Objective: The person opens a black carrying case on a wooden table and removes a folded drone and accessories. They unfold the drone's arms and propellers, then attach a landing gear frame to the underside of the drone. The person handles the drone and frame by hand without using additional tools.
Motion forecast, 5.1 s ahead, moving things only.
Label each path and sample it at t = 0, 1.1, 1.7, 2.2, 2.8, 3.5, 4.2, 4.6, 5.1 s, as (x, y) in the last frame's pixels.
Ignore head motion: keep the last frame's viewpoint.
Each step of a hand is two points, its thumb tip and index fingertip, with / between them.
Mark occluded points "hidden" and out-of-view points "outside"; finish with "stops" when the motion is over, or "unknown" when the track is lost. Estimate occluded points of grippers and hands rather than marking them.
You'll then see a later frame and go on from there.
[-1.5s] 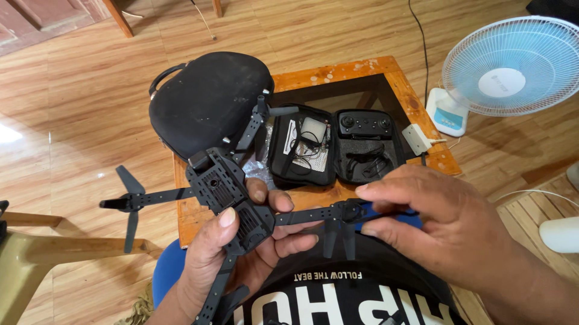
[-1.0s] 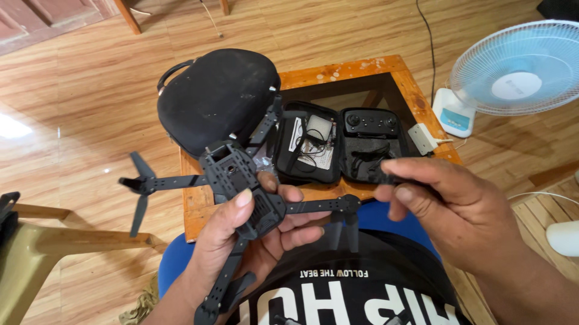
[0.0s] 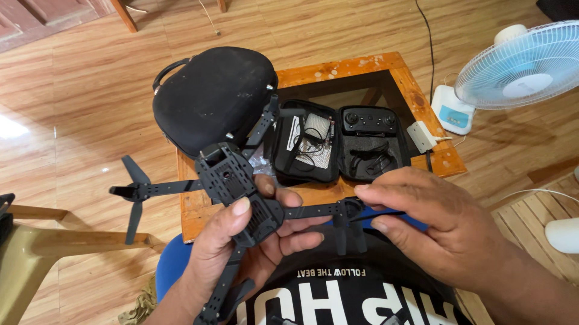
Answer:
black folding drone: (239, 194) (236, 198) (240, 193) (232, 195) (261, 197) (237, 166) (228, 170) (226, 173) (193, 162)
black propeller guard frame: (375, 212) (380, 220) (368, 227) (360, 292) (279, 299) (194, 307) (178, 319) (177, 319) hidden
left hand: (241, 201)/(274, 186) (240, 210)/(273, 191) (243, 218)/(269, 176) (195, 162)/(274, 180) (196, 162)/(283, 180) (251, 172)/(245, 137) (239, 183)/(231, 143) (241, 181)/(227, 137) (213, 169)/(194, 130)
right hand: (379, 227)/(362, 191) (387, 234)/(369, 201) (386, 225)/(373, 187) (386, 177)/(381, 163) (293, 181)/(249, 180) (261, 169)/(227, 133) (342, 232)/(325, 206) (324, 226)/(318, 210) (382, 155)/(378, 148)

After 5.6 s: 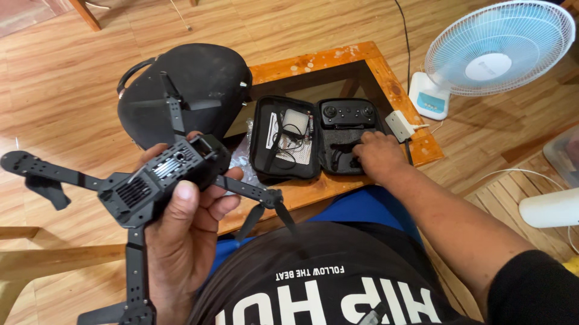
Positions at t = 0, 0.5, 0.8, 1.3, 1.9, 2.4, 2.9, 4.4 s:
black folding drone: (163, 178) (172, 175) (173, 180) (171, 187) (159, 204) (160, 205) (152, 205) (156, 191)
black propeller guard frame: (360, 155) (342, 152) (333, 191) (345, 200) (342, 212) (325, 204) (326, 204) (297, 210)
left hand: (185, 184)/(169, 143) (190, 182)/(174, 143) (196, 188)/(178, 144) (200, 195)/(178, 147) (196, 213)/(155, 155) (199, 212)/(154, 161) (191, 215)/(145, 162) (179, 194)/(176, 151)
right hand: (363, 160)/(359, 157) (357, 154)/(343, 142) (342, 190)/(319, 180) (360, 197)/(338, 192) (356, 226)/(361, 205) (328, 227)/(332, 214) (316, 234)/(311, 218) (306, 241)/(298, 215)

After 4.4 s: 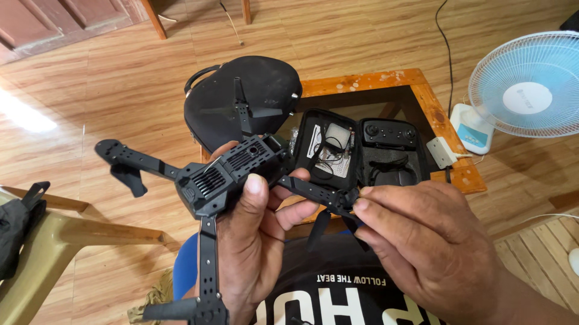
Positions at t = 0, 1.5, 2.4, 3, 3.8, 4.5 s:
black folding drone: (232, 173) (236, 174) (248, 183) (244, 183) (238, 186) (247, 186)
black propeller guard frame: (356, 206) (358, 209) (368, 215) (374, 225) (378, 231) (376, 232)
left hand: (254, 178)/(249, 142) (251, 181)/(259, 153) (289, 187)/(241, 142) (284, 188)/(264, 144) (280, 191)/(237, 141) (296, 194)/(257, 143)
right hand: (360, 237)/(361, 208) (370, 251)/(365, 222) (371, 253)/(359, 227) (374, 248)/(378, 207) (365, 250)/(372, 212) (368, 250)/(372, 218)

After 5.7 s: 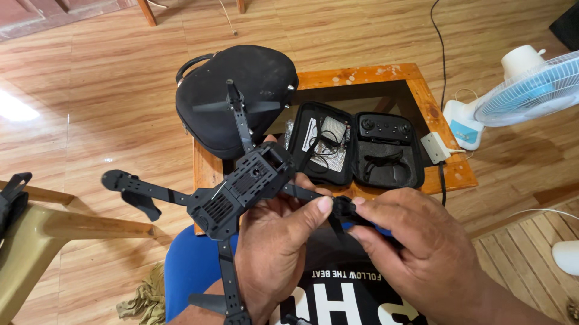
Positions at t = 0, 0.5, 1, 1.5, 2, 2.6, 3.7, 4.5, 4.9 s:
black folding drone: (241, 190) (243, 185) (239, 182) (248, 165) (250, 152) (237, 163) (237, 172) stops
black propeller guard frame: hidden hidden hidden (219, 308) (243, 287) (235, 313) stops
black propeller guard frame: (366, 223) (364, 221) (361, 224) (363, 219) (376, 192) (350, 184) (349, 192) stops
left hand: (326, 203)/(306, 177) (330, 201)/(300, 159) (322, 197)/(306, 176) (322, 192)/(317, 183) (315, 174)/(312, 167) (318, 176)/(308, 170) (316, 181)/(306, 172) (318, 182)/(309, 174) (321, 191)/(309, 176)
right hand: (355, 235)/(361, 208) (367, 233)/(358, 210) (361, 216)/(344, 203) (356, 207)/(353, 203) (384, 183)/(375, 181) (352, 205)/(364, 192) (348, 214)/(358, 200) (344, 216)/(353, 201) (345, 219)/(343, 201)

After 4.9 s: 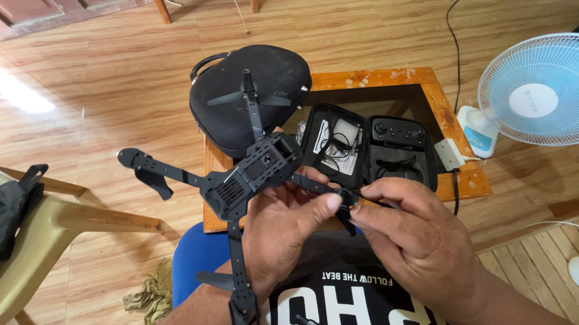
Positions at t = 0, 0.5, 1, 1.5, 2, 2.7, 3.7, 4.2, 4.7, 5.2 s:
black folding drone: (252, 175) (248, 177) (252, 165) (271, 154) (300, 170) (325, 154) (286, 141) (301, 150) (301, 154) (314, 146)
black propeller guard frame: (244, 316) (231, 312) (205, 307) (160, 236) (171, 214) (205, 135) (199, 78) (231, 79) (230, 72) (241, 62)
black propeller guard frame: (364, 201) (365, 211) (360, 226) (297, 281) (307, 291) (287, 264) (183, 204) (194, 195) (195, 202) (196, 182)
black propeller guard frame: hidden hidden (407, 167) (407, 167) (407, 167) (407, 167) (407, 167) (407, 167) (409, 166) (427, 168)
left hand: (335, 198)/(323, 182) (329, 196)/(316, 184) (315, 184)/(318, 181) (297, 179)/(328, 183) (321, 202)/(326, 224) (321, 169)/(336, 152) (257, 143)/(297, 141) (273, 147)/(302, 131) (275, 156)/(286, 119) (291, 184)/(291, 134)
right hand: (358, 226)/(358, 209) (367, 232)/(356, 217) (368, 241)/(363, 215) (379, 184)/(360, 170) (356, 201)/(329, 170) (356, 195)/(342, 169) (464, 227)/(448, 211) (504, 177)/(498, 153) (401, 174)/(398, 162) (429, 163)/(423, 153)

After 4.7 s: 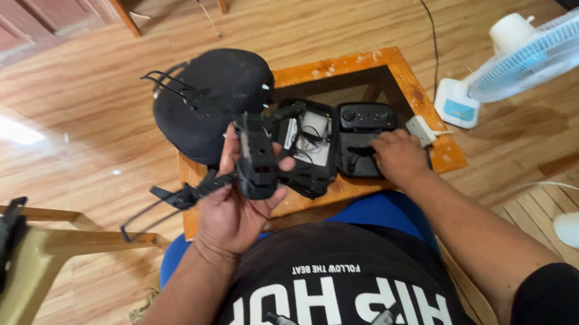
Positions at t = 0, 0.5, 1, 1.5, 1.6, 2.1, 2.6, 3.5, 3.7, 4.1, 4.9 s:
black folding drone: (256, 155) (258, 148) (230, 128) (199, 111) (190, 117) (187, 128) (197, 130) (200, 134) (199, 134) (199, 132) (209, 141)
black propeller guard frame: (167, 85) (167, 76) (142, 68) (4, 19) outside outside (9, 39) outside outside outside (0, 42)
black propeller guard frame: (151, 218) (139, 200) (134, 185) (90, 225) (83, 237) (75, 250) (82, 241) (74, 265) (77, 254) (53, 277) (71, 274)
black propeller guard frame: (385, 149) (401, 149) (351, 130) (344, 154) (341, 159) (322, 170) (322, 171) (323, 178) (324, 178) (324, 180) (329, 179)
left hand: (226, 161)/(238, 123) (236, 189)/(236, 138) (253, 155)/(215, 118) (238, 160)/(171, 104) (234, 163)/(164, 105) (232, 176)/(158, 112) (235, 174)/(175, 111) (241, 185)/(170, 121) (238, 183)/(175, 121) (242, 185)/(167, 121) (247, 189)/(178, 131)
right hand: (378, 158)/(375, 146) (403, 143)/(396, 134) (357, 141)/(346, 116) (341, 183)/(342, 140) (341, 187)/(341, 144) (320, 194)/(318, 150) (319, 195)/(312, 151) (318, 200)/(317, 162) (318, 198)/(318, 167) (318, 203)/(317, 162) (324, 207)/(324, 165)

